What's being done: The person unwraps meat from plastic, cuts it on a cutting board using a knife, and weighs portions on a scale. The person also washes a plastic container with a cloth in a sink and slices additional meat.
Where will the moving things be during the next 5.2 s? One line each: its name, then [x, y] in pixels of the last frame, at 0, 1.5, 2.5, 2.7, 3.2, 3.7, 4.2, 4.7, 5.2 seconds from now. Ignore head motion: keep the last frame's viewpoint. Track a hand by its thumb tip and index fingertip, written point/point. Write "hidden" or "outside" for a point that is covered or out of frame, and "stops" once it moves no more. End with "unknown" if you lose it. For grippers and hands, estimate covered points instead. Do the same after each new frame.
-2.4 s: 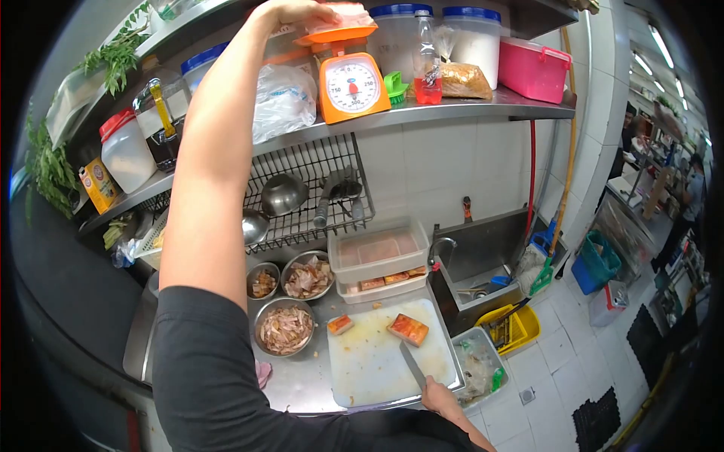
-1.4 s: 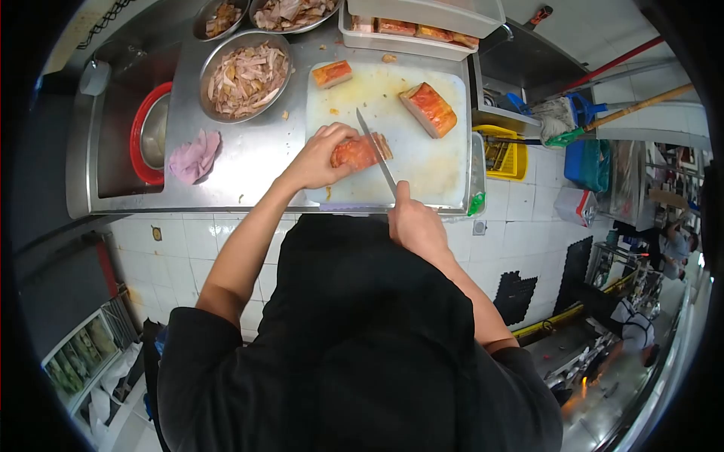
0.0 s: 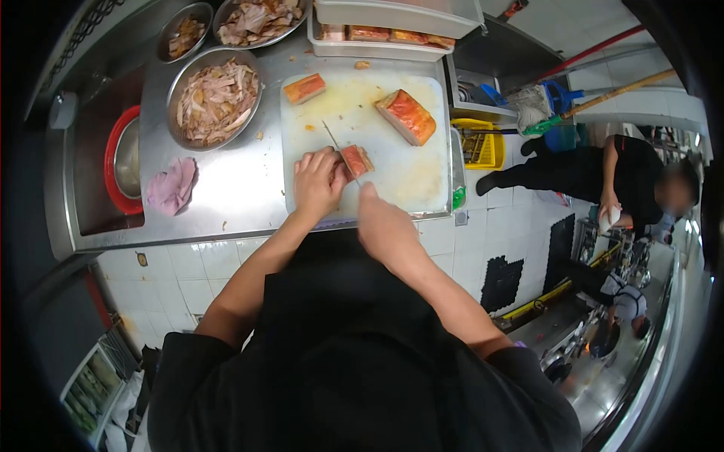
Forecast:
kitchen knife: [346, 162] [369, 171] [370, 172] [367, 167] [383, 165] [393, 151] [380, 195] [355, 168] [378, 170]
chunk of roast pork belly: [338, 167] hidden hidden hidden [345, 180] [346, 191] [351, 189] [352, 187] [335, 176]
thin pale pork slice: hidden hidden hidden hidden hidden hidden hidden [369, 173] [394, 167]
right hand: [371, 211]/[372, 201] [390, 204]/[389, 195] [390, 208]/[389, 196] [388, 200]/[390, 191] [398, 186]/[398, 162] [405, 198]/[405, 187] [412, 238]/[411, 225] [378, 209]/[378, 196] [401, 210]/[400, 185]

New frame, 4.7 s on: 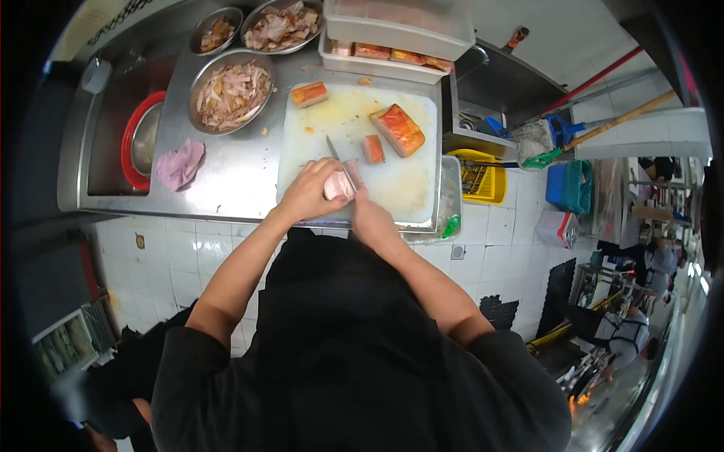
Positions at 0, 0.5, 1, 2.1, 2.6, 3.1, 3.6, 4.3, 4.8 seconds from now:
kitchen knife: [344, 171] [365, 174] [365, 175] hidden [366, 183] [370, 163] [354, 175] [361, 184] [346, 168]
chunk of roast pork belly: [337, 184] [320, 168] hidden hidden outside [330, 181] stops
thin pale pork slice: [354, 173] [381, 174] [375, 172] stops
left hand: [341, 200]/[340, 167] [308, 173]/[321, 150] unknown
right hand: [361, 211]/[363, 199] [382, 215]/[385, 192] [380, 213]/[388, 191] unknown

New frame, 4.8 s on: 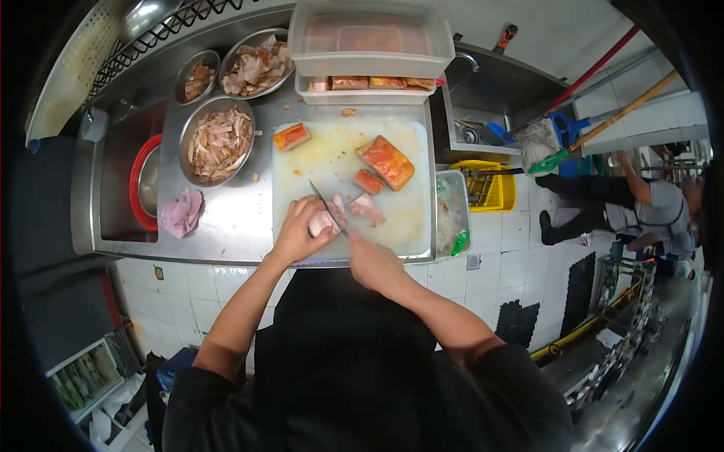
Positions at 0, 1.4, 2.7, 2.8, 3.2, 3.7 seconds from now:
kitchen knife: [333, 212] [339, 227] hidden hidden [334, 214] [337, 208]
chunk of roast pork belly: [321, 223] hidden hidden hidden [404, 3] [422, 17]
right hand: [363, 258]/[362, 246] [367, 253]/[364, 232] unknown

